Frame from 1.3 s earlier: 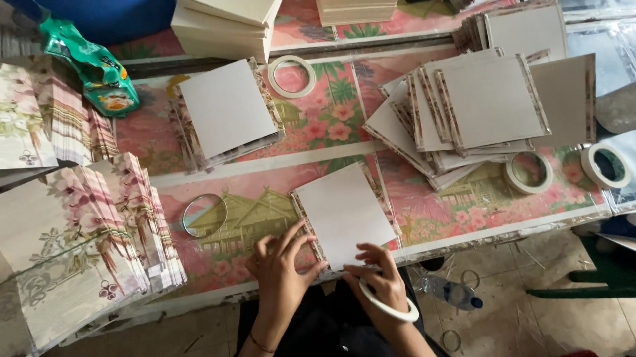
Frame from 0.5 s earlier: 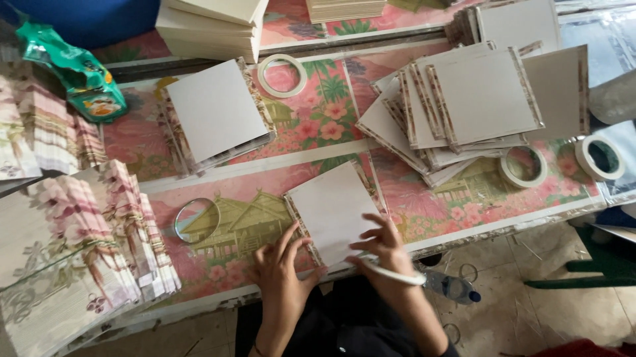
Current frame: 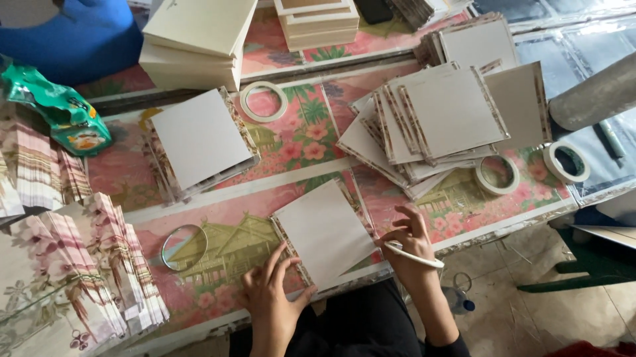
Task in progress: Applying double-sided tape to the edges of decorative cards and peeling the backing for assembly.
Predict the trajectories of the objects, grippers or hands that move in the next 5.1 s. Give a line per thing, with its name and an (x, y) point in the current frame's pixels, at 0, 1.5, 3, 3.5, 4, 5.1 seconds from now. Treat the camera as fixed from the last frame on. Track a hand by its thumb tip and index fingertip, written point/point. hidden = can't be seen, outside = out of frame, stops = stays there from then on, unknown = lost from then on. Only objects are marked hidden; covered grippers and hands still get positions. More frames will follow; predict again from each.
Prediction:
white double-sided tape roll: (413, 256) (364, 293) (385, 273) (392, 278) (394, 295) (416, 305)
white card with floral edges: (325, 234) (318, 230) (304, 228) (308, 227) stops
left hand: (312, 291)/(301, 264) (305, 290)/(302, 268) (274, 274)/(259, 259) (341, 260)/(335, 238) (347, 259)/(333, 237) (347, 259)/(337, 239)
right hand: (378, 243)/(382, 241) (323, 281)/(326, 280) (356, 254)/(357, 256) (359, 258)/(360, 256) (361, 267)/(362, 266) (383, 278)/(386, 271)

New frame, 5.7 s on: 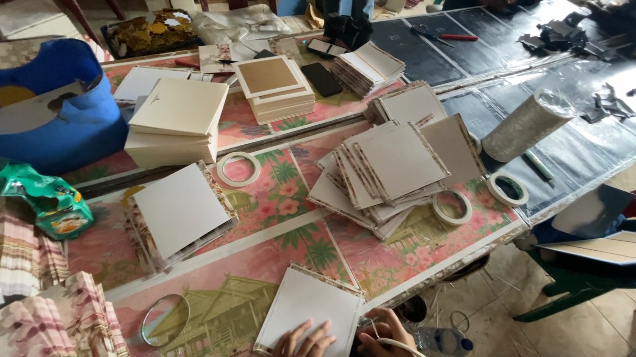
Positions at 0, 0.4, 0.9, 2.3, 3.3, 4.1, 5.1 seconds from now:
white double-sided tape roll: (399, 348) (391, 347) (453, 259) (337, 334) (381, 297) (389, 295) (350, 356)
white card with floral edges: (311, 314) (313, 317) (379, 208) (399, 177) stops
white card with floral edges: (182, 209) (182, 209) (183, 207) (289, 278) (295, 279) stops
left hand: (322, 343)/(334, 336) (333, 351)/(338, 339) (192, 260)/(182, 220) (279, 338)/(276, 332) (276, 340)/(269, 330) (281, 341)/(270, 336) (292, 342)/(286, 321)
right hand: (361, 335)/(368, 319) (351, 340)/(357, 316) (418, 242)/(434, 220) (296, 333)/(296, 330) (339, 296)/(341, 292) (349, 290)/(355, 288) (303, 348)/(302, 334)

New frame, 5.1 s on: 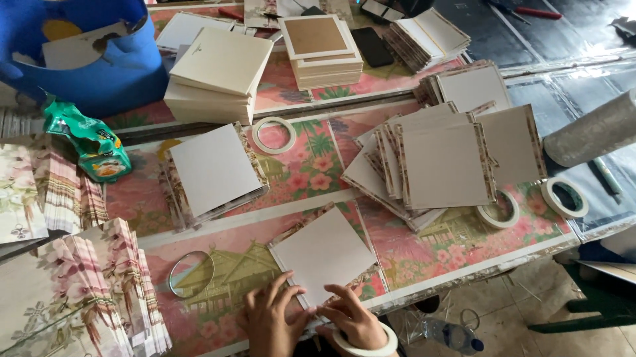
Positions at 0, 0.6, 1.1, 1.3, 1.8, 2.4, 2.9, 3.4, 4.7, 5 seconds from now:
white double-sided tape roll: (366, 340) (363, 319) (411, 283) (418, 276) (410, 281) (347, 331) (373, 341) (368, 321) (350, 337) (356, 346)
white card with floral edges: (323, 256) (323, 256) (322, 257) (322, 258) (321, 257) (331, 257) (329, 260) (329, 260) (301, 258) (291, 265)
left hand: (308, 313)/(305, 293) (320, 311)/(305, 294) (316, 315)/(306, 300) (317, 314)/(306, 299) (316, 315)/(305, 301) (311, 301)/(309, 291) (312, 316)/(305, 296) (315, 319)/(306, 295) (302, 303)/(289, 287) (301, 313)/(295, 302)
right hand: (319, 323)/(320, 309) (327, 304)/(332, 304) (368, 274)/(368, 269) (375, 265)/(380, 262) (375, 267)/(378, 265) (320, 314)/(318, 314) (332, 318)/(333, 315) (332, 310)/(335, 307) (321, 323)/(322, 323) (313, 331)/(308, 313)

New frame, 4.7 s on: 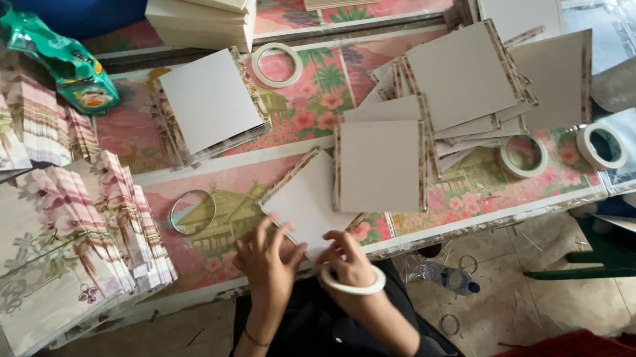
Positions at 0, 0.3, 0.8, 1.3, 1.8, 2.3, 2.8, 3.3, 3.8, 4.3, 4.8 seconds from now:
white double-sided tape roll: (352, 279) (358, 287) (355, 291) (351, 293) (336, 305) (335, 287) (344, 283) (398, 256) (398, 260) (413, 294) (400, 192)
white card with floral edges: (380, 167) (380, 167) (379, 153) (354, 164) (354, 164) (354, 164) (354, 164) (354, 164) (354, 164) (354, 164) (330, 171)
white card with floral edges: (305, 201) (294, 208) (291, 199) (305, 210) (292, 226) (293, 227) (295, 227) (296, 228) (293, 230) (292, 227) (298, 228)
left hand: (305, 245)/(292, 229) (304, 254)/(298, 244) (357, 207)/(336, 181) (292, 246)/(289, 240) (276, 269)/(269, 246) (277, 277)/(270, 259) (283, 274)/(271, 260) (280, 277)/(269, 264) (333, 254)/(329, 228) (347, 249)/(331, 220) (299, 235)/(243, 216)
right hand: (323, 265)/(324, 264) (315, 272)/(310, 255) (319, 270)/(321, 270) (306, 271)/(302, 266) (292, 285)/(289, 276) (292, 271)/(298, 271) (303, 267)/(305, 267) (359, 241)/(364, 243) (359, 244)/(363, 242) (374, 259)/(377, 258) (370, 173)/(386, 159)

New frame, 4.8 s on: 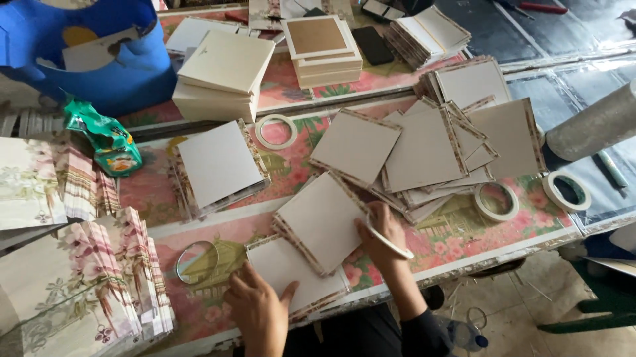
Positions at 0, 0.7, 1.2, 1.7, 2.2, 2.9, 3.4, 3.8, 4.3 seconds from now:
white double-sided tape roll: (388, 237) (379, 243) (378, 269) (365, 262) (364, 203) (403, 180) (477, 138) (448, 170) (432, 227)
white card with floral edges: (323, 220) (308, 230) (302, 243) (294, 259) (277, 266) hidden hidden hidden hidden
white card with floral edges: (294, 275) (220, 301) (285, 269) (242, 268) hidden hidden hidden hidden hidden
white card with floral edges: (356, 147) (356, 147) (356, 147) (356, 147) (344, 148) (314, 193) hidden hidden hidden
stack of floral-edged cards: (429, 151) (429, 151) (429, 151) (429, 151) (429, 151) (429, 151) (414, 162) (381, 185) (352, 226)
left hand: (295, 282)/(244, 264) (187, 308)/(178, 303) (260, 276)/(242, 265) (251, 272)/(215, 260) (257, 267)/(233, 251) (282, 216)/(271, 198) (333, 219)/(329, 215) (338, 195)/(332, 187) (335, 228)/(280, 195)
right hand: (359, 221)/(372, 207) (342, 242)/(358, 211) (342, 255)/(348, 231) (325, 254)/(339, 222) (334, 193)/(333, 170) (369, 173)/(373, 139) (425, 141)/(456, 113) (408, 164)/(434, 139) (391, 213)/(425, 179)

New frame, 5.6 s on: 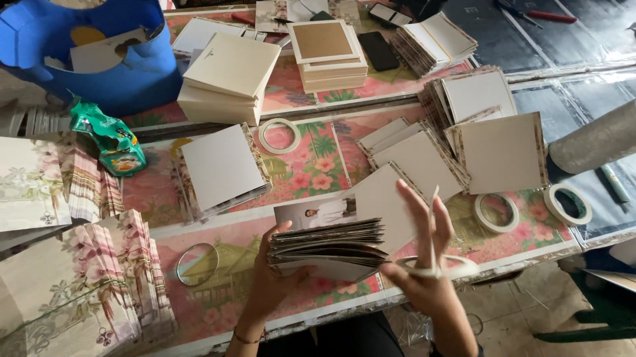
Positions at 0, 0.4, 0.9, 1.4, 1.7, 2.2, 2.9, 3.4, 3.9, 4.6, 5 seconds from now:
white double-sided tape roll: (437, 267) (375, 307) (453, 159) (434, 156) (411, 186) (400, 250) (425, 278) (420, 260) (410, 257) (473, 218) (560, 187)
stack of floral-edged cards: (328, 248) (321, 256) (307, 267) (312, 268) (301, 270) (321, 279) (328, 265) (337, 271) (336, 262) (328, 266) (323, 262)
small bunch of floral-edged cards: (409, 174) (409, 174) (405, 174) (389, 180) (369, 207) (362, 222) hidden hidden hidden hidden hidden
left hand: (315, 269)/(288, 225) (312, 267)/(299, 250) (271, 263)/(260, 246) (292, 270)/(277, 263) (277, 274)/(259, 276) (300, 282)/(274, 277) (310, 305)/(259, 228) (313, 284)/(292, 254) (319, 275)/(296, 226) (314, 282)/(309, 261) (312, 280)/(304, 261)
right hand: (381, 273)/(415, 192) (319, 265)/(294, 245) (412, 153)/(436, 123) (388, 165)/(418, 130) (366, 197)/(389, 156) (364, 248)/(374, 201) (372, 298)/(425, 225) (361, 295)/(412, 224) (362, 288)/(410, 214) (451, 218)/(447, 208) (513, 162)/(563, 144)

